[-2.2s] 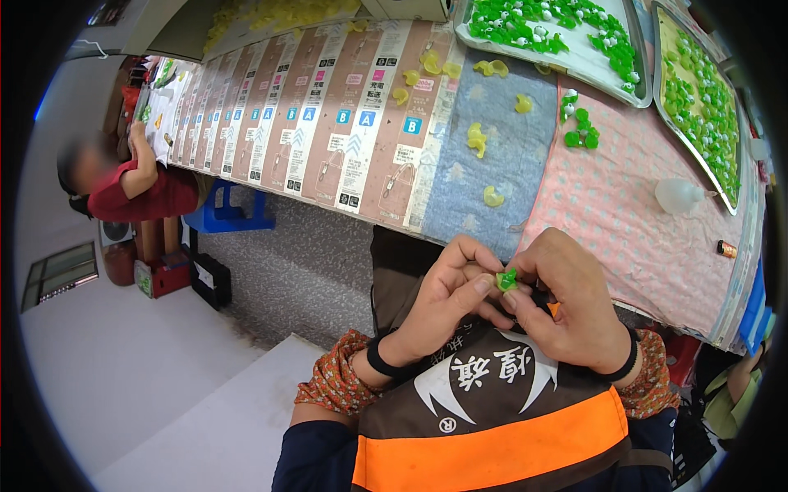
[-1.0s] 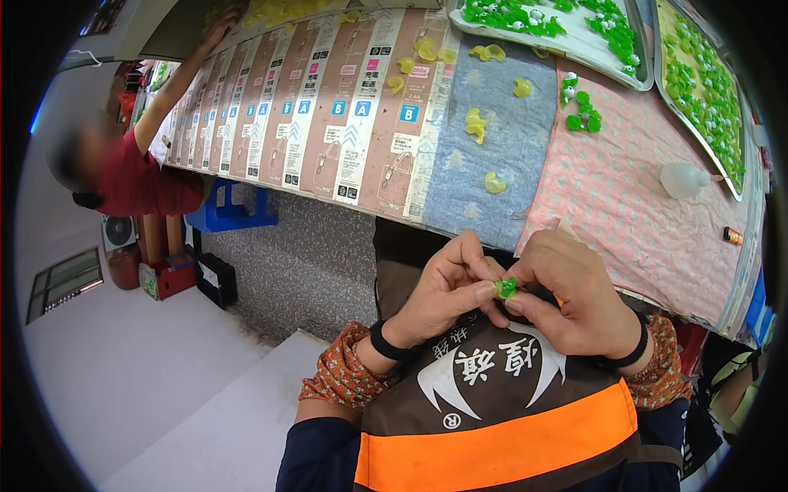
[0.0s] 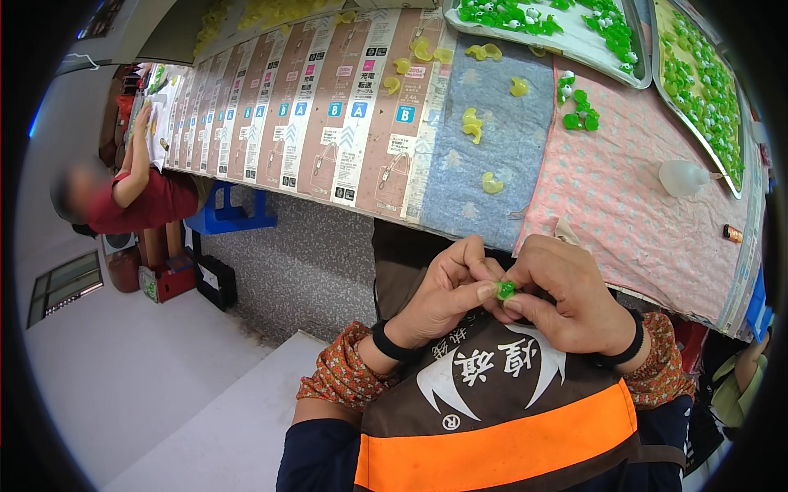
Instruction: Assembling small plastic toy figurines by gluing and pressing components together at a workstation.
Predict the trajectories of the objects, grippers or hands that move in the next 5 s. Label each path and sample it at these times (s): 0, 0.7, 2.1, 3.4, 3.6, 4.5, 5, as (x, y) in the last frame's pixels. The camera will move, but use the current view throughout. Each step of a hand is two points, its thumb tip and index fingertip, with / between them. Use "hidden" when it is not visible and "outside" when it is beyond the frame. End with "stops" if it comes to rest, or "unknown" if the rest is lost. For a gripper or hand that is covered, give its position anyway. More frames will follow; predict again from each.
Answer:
green figurine with yellow shell: (505, 290) (506, 293) (506, 269) (562, 278) (693, 253) (712, 139) (716, 134)
left hand: (492, 282)/(480, 277) (492, 282)/(482, 278) (501, 284)/(502, 251) (518, 255)/(528, 249) (510, 251)/(519, 245) (494, 245)/(508, 241) (474, 236)/(485, 234)

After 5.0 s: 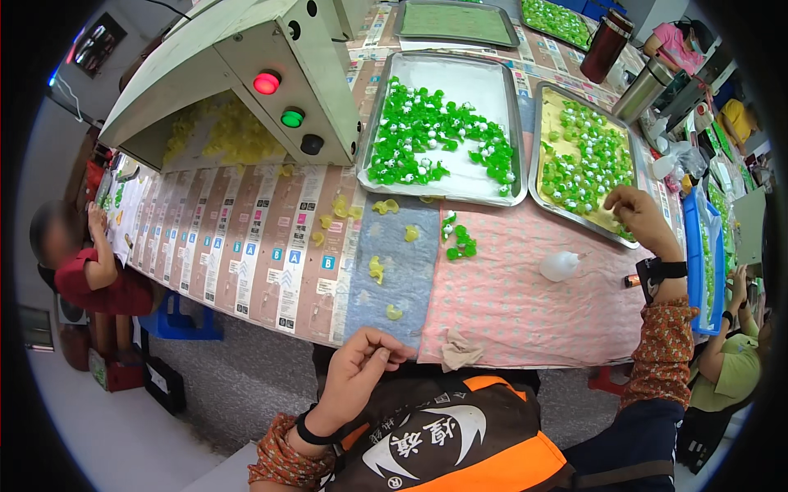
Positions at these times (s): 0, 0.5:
right hand: (624, 211)/(613, 208) (624, 205)/(613, 189)

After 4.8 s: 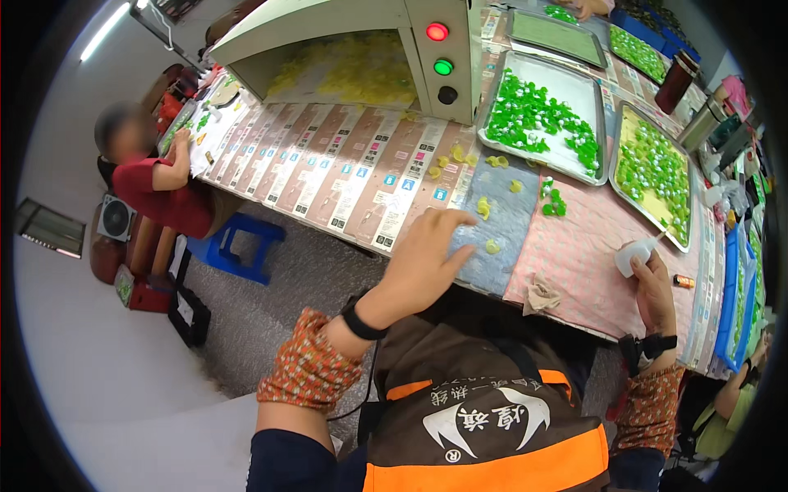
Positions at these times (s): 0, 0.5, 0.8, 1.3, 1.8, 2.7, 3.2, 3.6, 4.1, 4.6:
white squeeze glue bottle: (635, 256) (630, 265) (629, 268) (630, 270) (630, 270) (635, 277) (605, 273) (611, 267) (610, 272) (606, 275)
handful of yellow plastic shells: (474, 181) (469, 167) (495, 177) (519, 174) (524, 173) (415, 153) hidden hidden hidden hidden
left hand: (468, 251)/(470, 228) (500, 195)/(471, 143) (526, 196)/(499, 157) (530, 194)/(523, 167) (539, 190)/(544, 174) (419, 129)/(425, 145) (458, 203)/(450, 191) (443, 170)/(436, 169) (377, 77)/(354, 54) (471, 169)/(478, 153)
right hand: (634, 257)/(628, 245) (631, 268)/(624, 256) (631, 270)/(623, 259) (631, 272)/(624, 263) (630, 274)/(625, 264) (636, 276)/(629, 267) (608, 273)/(600, 266) (609, 266)/(606, 258) (609, 270)/(607, 261) (608, 276)/(602, 268)

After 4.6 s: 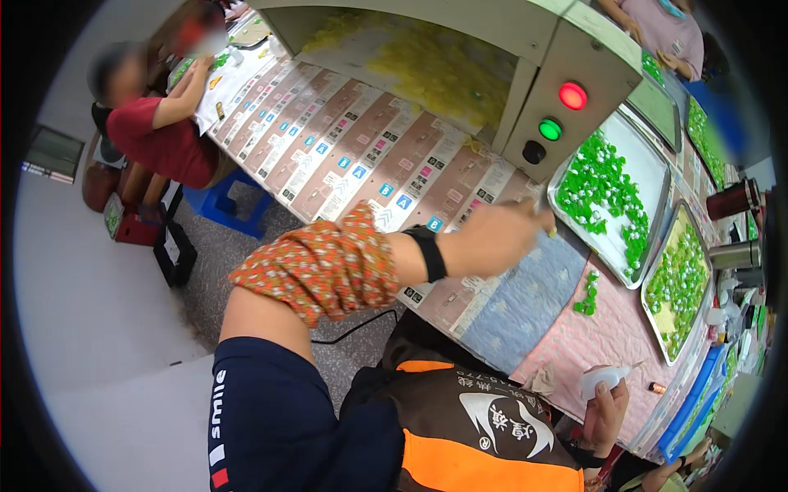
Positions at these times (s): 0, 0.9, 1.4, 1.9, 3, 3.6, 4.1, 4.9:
white squeeze glue bottle: (602, 380) (606, 374) (606, 385) (602, 387) (583, 395) (596, 403) (588, 386) (579, 377)
left hand: (529, 238)/(543, 225) (486, 51)/(483, 40) (506, 43)/(503, 34) (462, 31)/(456, 20) (543, 320)/(557, 315) (518, 285)/(526, 279) (557, 315)/(562, 310) (548, 370)/(556, 366)
right hand: (603, 385)/(600, 370) (605, 373)/(605, 362) (593, 401)/(600, 384) (595, 395)/(605, 380) (578, 406)/(577, 385) (589, 411)/(588, 389) (577, 390)/(583, 372) (560, 378)/(575, 361)

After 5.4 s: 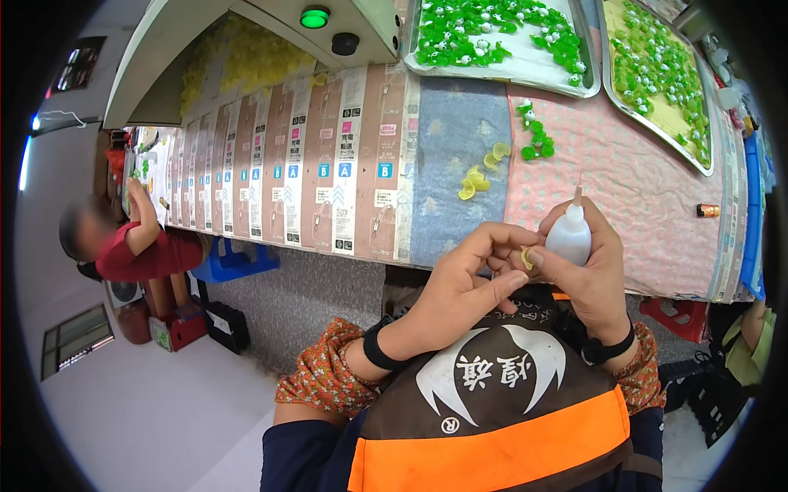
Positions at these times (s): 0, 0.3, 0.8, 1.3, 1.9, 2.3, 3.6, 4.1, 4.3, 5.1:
white squeeze glue bottle: (569, 237) (572, 240) (590, 286) (584, 309) (578, 307) (575, 306) (575, 304) (583, 309) (578, 308) (571, 304)
small yellow plastic shell: (527, 258) (527, 253) (510, 251) (512, 260) (515, 265) (514, 268) (507, 260) (504, 255) stops
left hand: (522, 275)/(528, 243) (522, 266)/(529, 233) (500, 261)/(514, 234) (499, 266)/(513, 243) (502, 271)/(516, 251) (505, 273)/(518, 254) (503, 270)/(505, 246) (496, 264)/(504, 243) (493, 264)/(502, 240) (491, 262)/(497, 239)
right hand: (532, 253)/(548, 230) (536, 246)/(555, 228) (569, 303)/(579, 258) (562, 319)/(580, 291) (557, 316)/(572, 291) (555, 315)/(571, 288) (554, 307)/(570, 281) (563, 315)/(584, 284) (556, 317)/(577, 287) (548, 313)/(568, 288)

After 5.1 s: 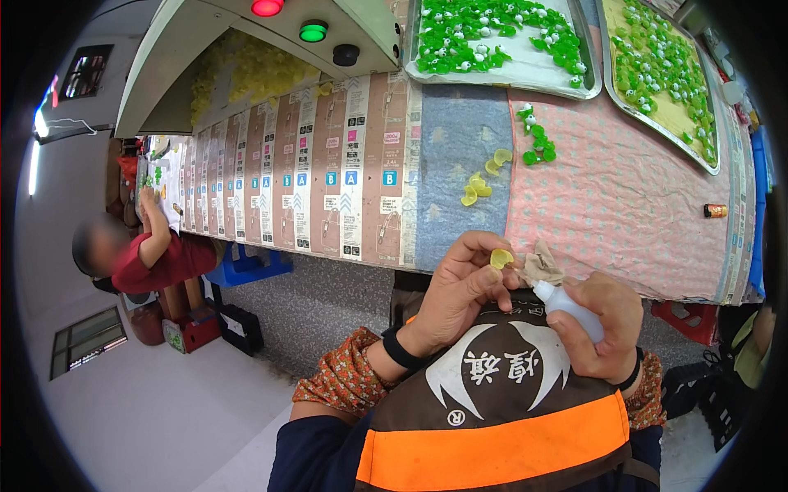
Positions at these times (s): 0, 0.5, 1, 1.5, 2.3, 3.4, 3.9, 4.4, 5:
white squeeze glue bottle: (570, 311) (566, 309) (590, 297) (652, 194) stops
small yellow plastic shell: (501, 260) (506, 260) (505, 254) (521, 257) (503, 248) (492, 247) (505, 256) (509, 264) (506, 271)
green and white figurine: (548, 155) (548, 155) (548, 155) (548, 155) (544, 155) (517, 241) (505, 260) (513, 265) (509, 272)
left hand: (492, 269)/(500, 245) (499, 270)/(502, 249) (500, 262)/(502, 247) (516, 274)/(515, 247) (497, 262)/(499, 236) (490, 264)/(488, 234) (502, 273)/(499, 244) (504, 282)/(506, 249) (498, 281)/(506, 259)
right hand: (549, 319)/(568, 295) (546, 315)/(566, 294) (563, 306)/(590, 273) (647, 196)/(655, 175) (553, 162)/(548, 153) (538, 249)/(535, 240) (527, 273)/(520, 266) (528, 279)/(522, 272) (524, 285)/(518, 278)

